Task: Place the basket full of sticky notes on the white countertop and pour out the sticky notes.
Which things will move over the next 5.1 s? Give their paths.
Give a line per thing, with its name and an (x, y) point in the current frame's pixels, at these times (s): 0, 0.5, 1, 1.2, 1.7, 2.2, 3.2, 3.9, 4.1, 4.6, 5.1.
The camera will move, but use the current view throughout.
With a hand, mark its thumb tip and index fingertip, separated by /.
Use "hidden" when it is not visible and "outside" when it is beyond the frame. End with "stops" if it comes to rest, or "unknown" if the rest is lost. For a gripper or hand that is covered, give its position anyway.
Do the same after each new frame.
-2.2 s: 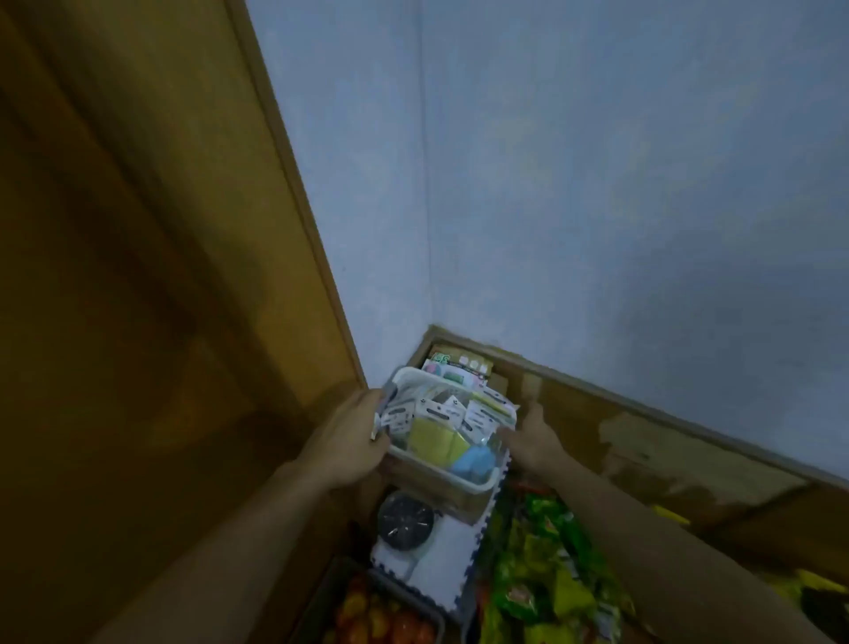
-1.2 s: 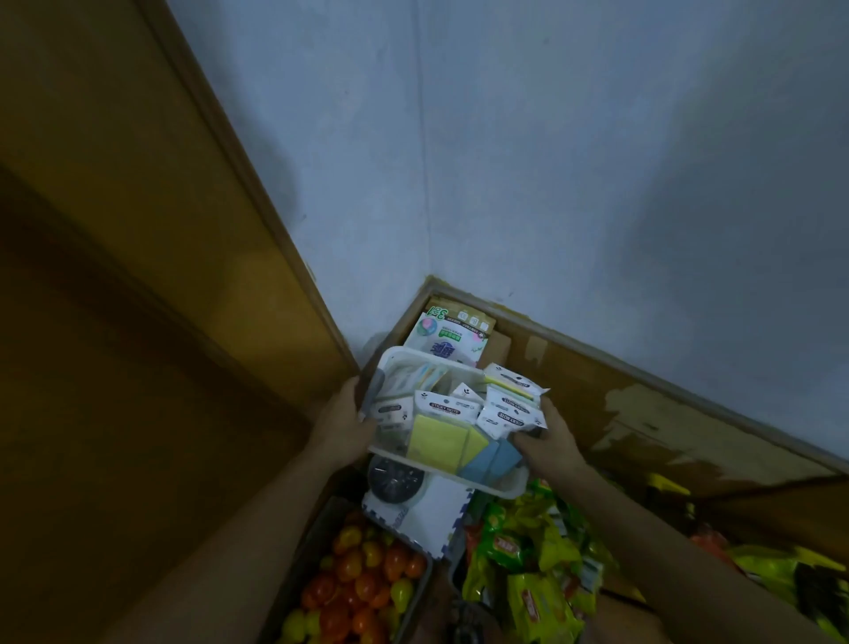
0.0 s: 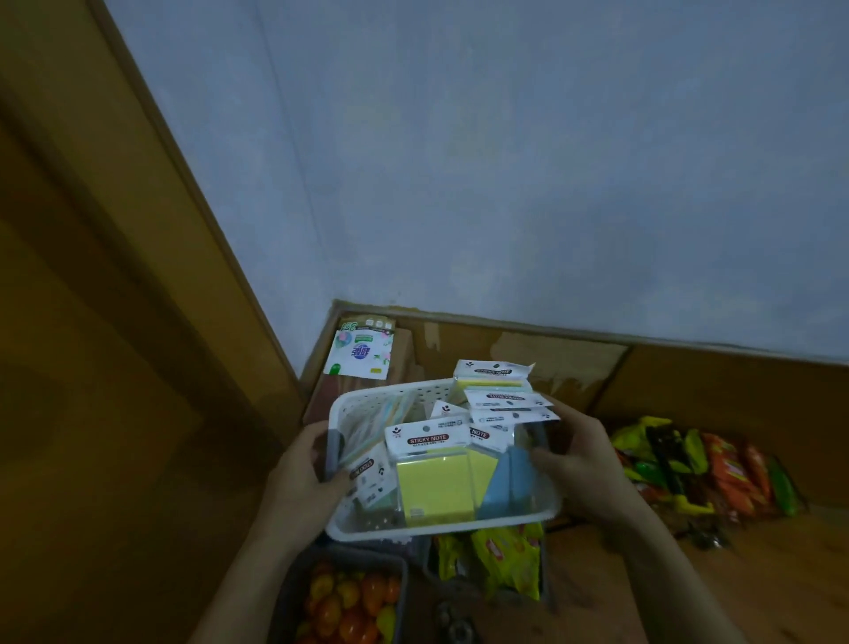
white perforated plastic basket: (440, 461) (670, 610) hidden hidden hidden hidden hidden hidden hidden hidden hidden
left hand: (351, 470)/(344, 425) (533, 536)/(557, 495) outside unknown
right hand: (532, 453)/(515, 397) outside unknown

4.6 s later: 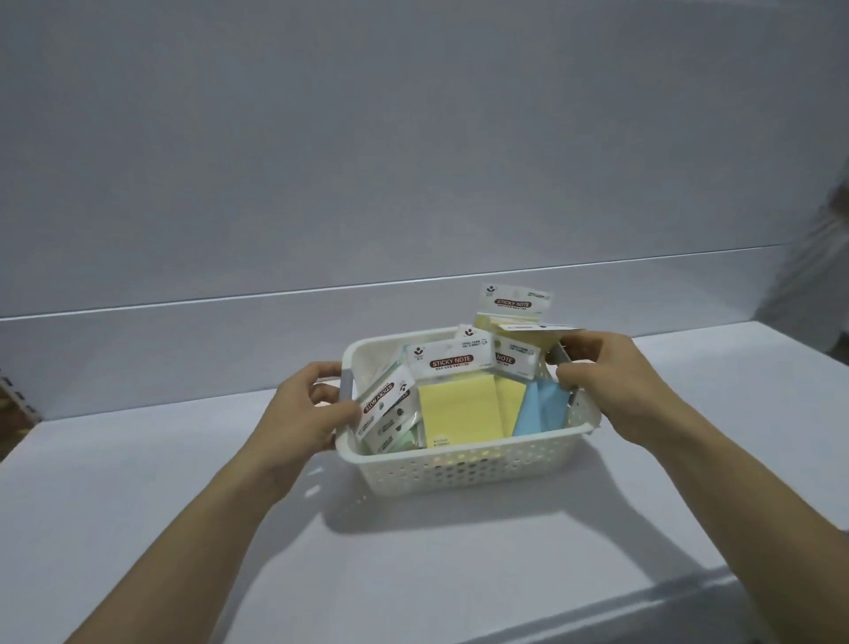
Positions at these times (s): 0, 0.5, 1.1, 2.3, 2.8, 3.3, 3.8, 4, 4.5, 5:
white perforated plastic basket: (466, 413) (470, 424) (473, 406) (468, 351) (455, 285) (304, 285) (99, 386) (55, 437) (12, 479) outside
left hand: (360, 419)/(357, 376) (385, 406)/(387, 381) (413, 415)/(391, 371) (374, 326)/(377, 337) (349, 236)/(350, 257) (134, 279)/(163, 274) outside outside outside (114, 479)/(135, 408)
right hand: (559, 380)/(534, 351) (570, 382)/(558, 359) (575, 402)/(543, 371) (556, 308)/(538, 309) (548, 232)/(541, 232) (407, 269)/(403, 226) (177, 351)/(217, 359) (159, 394)/(165, 382) (129, 420)/(121, 399) (266, 407)/(258, 367)

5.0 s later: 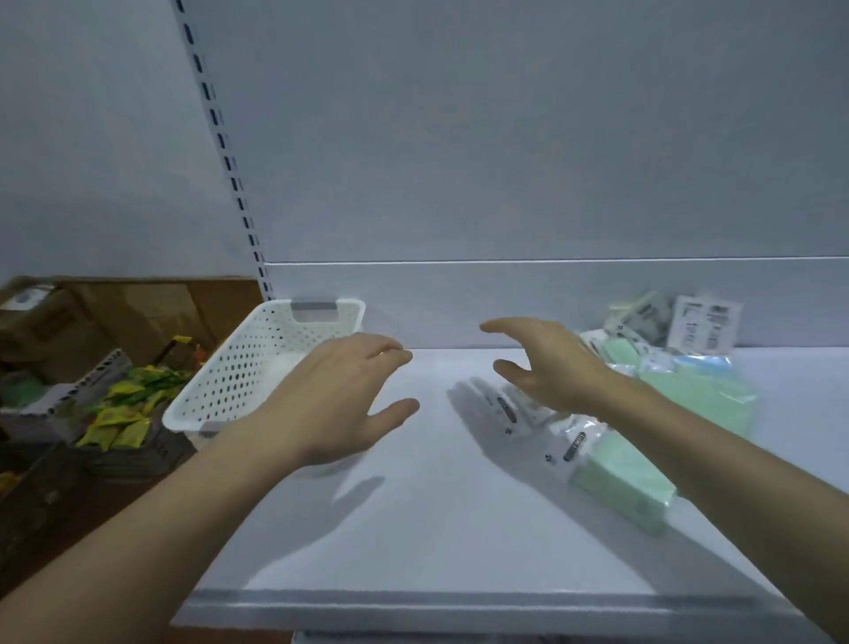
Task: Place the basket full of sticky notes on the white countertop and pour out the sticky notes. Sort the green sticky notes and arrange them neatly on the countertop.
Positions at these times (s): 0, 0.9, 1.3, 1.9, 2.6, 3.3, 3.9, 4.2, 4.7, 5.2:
green sticky note pack: (683, 392) (683, 392) (684, 388) (695, 357) (448, 357) (417, 344) stops
green sticky note pack: (613, 471) (613, 471) (613, 471) (613, 471) (613, 471) (629, 480) (540, 396) (436, 363) (447, 383) (447, 383)
green sticky note pack: hidden (649, 342) (649, 342) (649, 342) (616, 353) (637, 335) (640, 340) (573, 346) (442, 353) (449, 355)
left hand: (421, 393)/(418, 341) (625, 363)/(610, 341) (590, 373)/(598, 366) (641, 376)/(627, 337) (439, 359)/(423, 331) (633, 456)/(626, 417) (522, 369)/(520, 385) (417, 362)/(418, 360) (399, 362)/(402, 361) (531, 374)/(548, 366)
right hand: (498, 359)/(485, 323) (703, 360)/(679, 356) (699, 382)/(670, 374) (713, 361)/(726, 349) (626, 358)/(593, 324) (636, 329)/(628, 303) (652, 351)/(665, 323) (593, 339)/(592, 331) (461, 350)/(459, 346) (640, 348)/(624, 336)

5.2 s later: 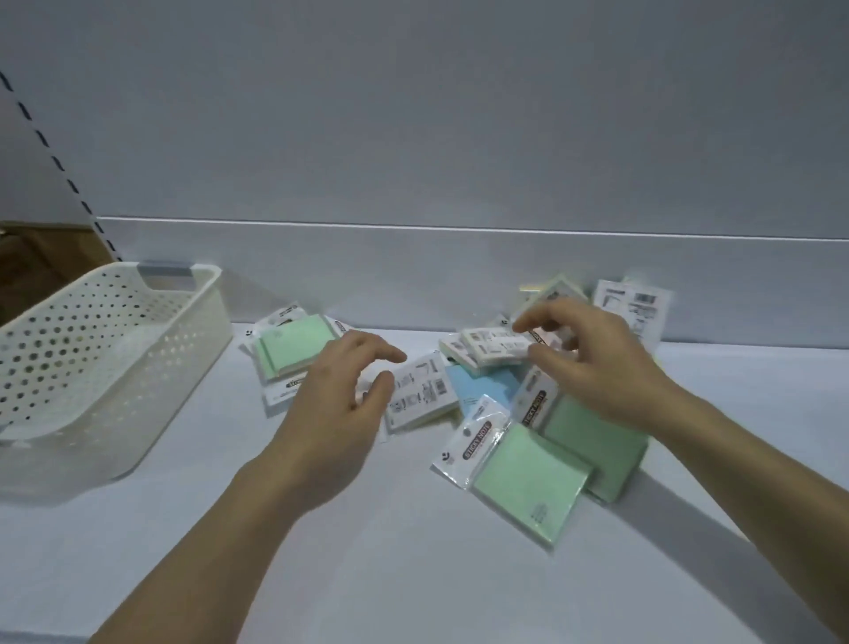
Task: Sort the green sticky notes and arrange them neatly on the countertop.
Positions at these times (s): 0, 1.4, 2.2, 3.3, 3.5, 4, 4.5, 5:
green sticky note pack: (517, 474) (505, 480) (442, 454) (302, 366) stops
green sticky note pack: (588, 436) (575, 431) (567, 420) (294, 324) stops
yellow sticky note pack: (414, 392) (414, 392) (414, 392) (414, 392) (414, 392) (431, 389) (413, 363) (378, 361)
left hand: (387, 371)/(407, 363) (503, 463)/(526, 420) (434, 422)/(458, 398) (289, 317)/(303, 302) (343, 333)/(355, 321) (435, 408)/(439, 358) (386, 330)/(400, 359) (351, 321)/(364, 344)
right hand: (530, 346)/(512, 330) (587, 463)/(572, 392) (569, 436)/(577, 390) (366, 295)/(357, 287) (462, 317)/(448, 298) (592, 373)/(586, 363) (512, 405)/(503, 383) (495, 437)/(443, 401)

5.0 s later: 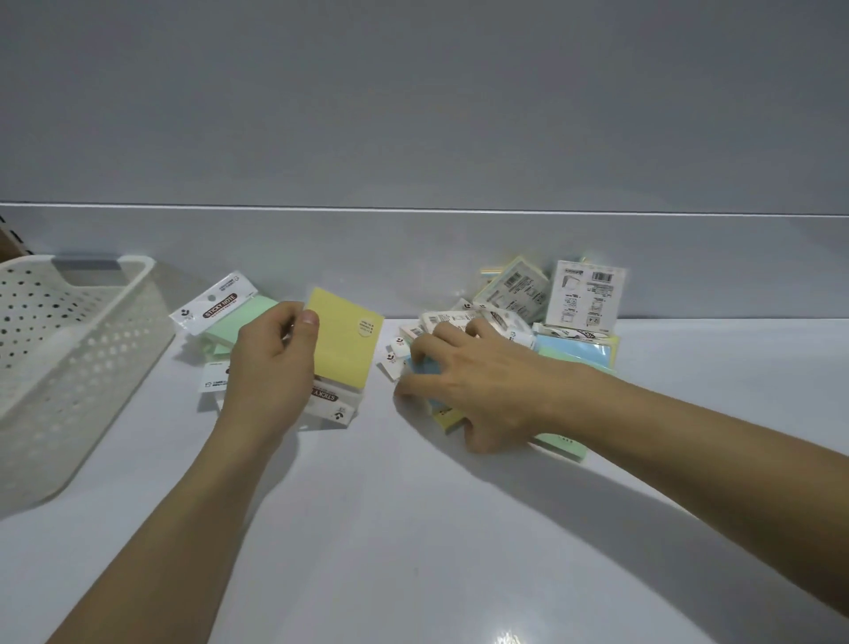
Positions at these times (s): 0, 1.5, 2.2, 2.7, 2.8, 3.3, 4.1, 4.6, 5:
yellow sticky note pack: (337, 353) (561, 385) outside stops
yellow sticky note pack: (448, 418) (648, 319) outside outside stops
yellow sticky note pack: hidden hidden hidden hidden hidden hidden (525, 315) (519, 300) (495, 286)
left hand: (307, 311)/(323, 335) (522, 354)/(534, 324) (828, 347)/(805, 327) (783, 338)/(757, 316) (749, 339)/(724, 314) (535, 302)/(535, 278) (494, 331)/(510, 306) (490, 306)/(501, 292) (450, 275)/(462, 277)
right hand: (464, 423)/(410, 390) (702, 332)/(707, 318) outside outside outside/(836, 326) (641, 282)/(628, 252) (557, 295)/(539, 304) (567, 315)/(561, 310) (569, 316)/(573, 318)

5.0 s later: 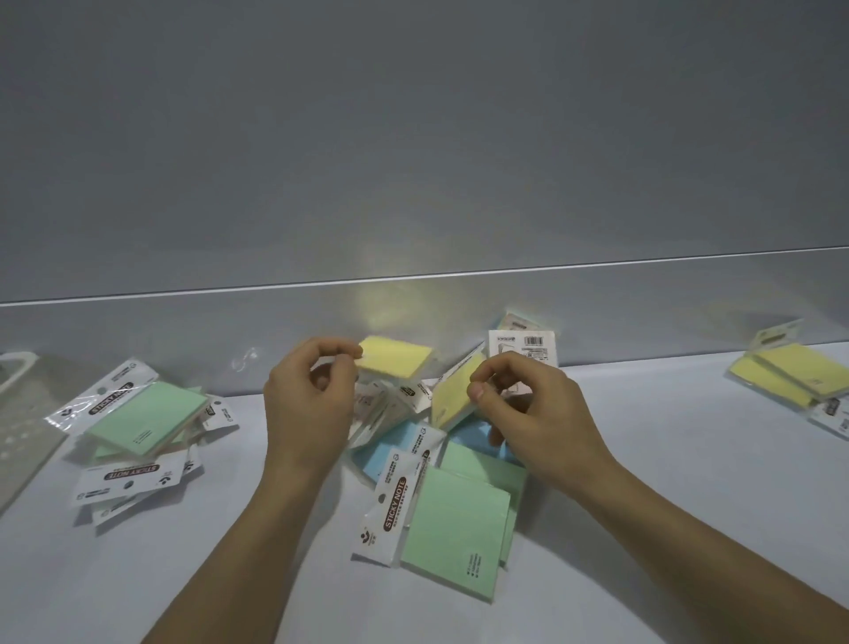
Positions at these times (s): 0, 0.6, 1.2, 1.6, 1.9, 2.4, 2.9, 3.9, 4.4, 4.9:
yellow sticky note pack: (394, 359) (416, 346) (707, 338) (764, 353) (749, 357) (740, 364) stops
yellow sticky note pack: (458, 388) (497, 328) (778, 360) (804, 355) (789, 360) (800, 359) stops
yellow sticky note pack: hidden hidden hidden (567, 392) (567, 392) (567, 392) (567, 392) (515, 385) (543, 372) (546, 374)
left hand: (346, 351)/(359, 352) (383, 374)/(394, 354) (672, 354)/(668, 344) (756, 372)/(737, 370) (748, 367)/(713, 380) (662, 367)/(641, 343) (465, 398)/(462, 371) (489, 402)/(493, 382) (481, 402)/(480, 374) (496, 394)/(498, 367)
right hand: (472, 386)/(475, 389) (544, 341)/(542, 334) outside outside outside (790, 388)/(766, 362) (601, 391)/(579, 369) (529, 379)/(535, 348) (556, 355)/(562, 337) (553, 359)/(559, 332)

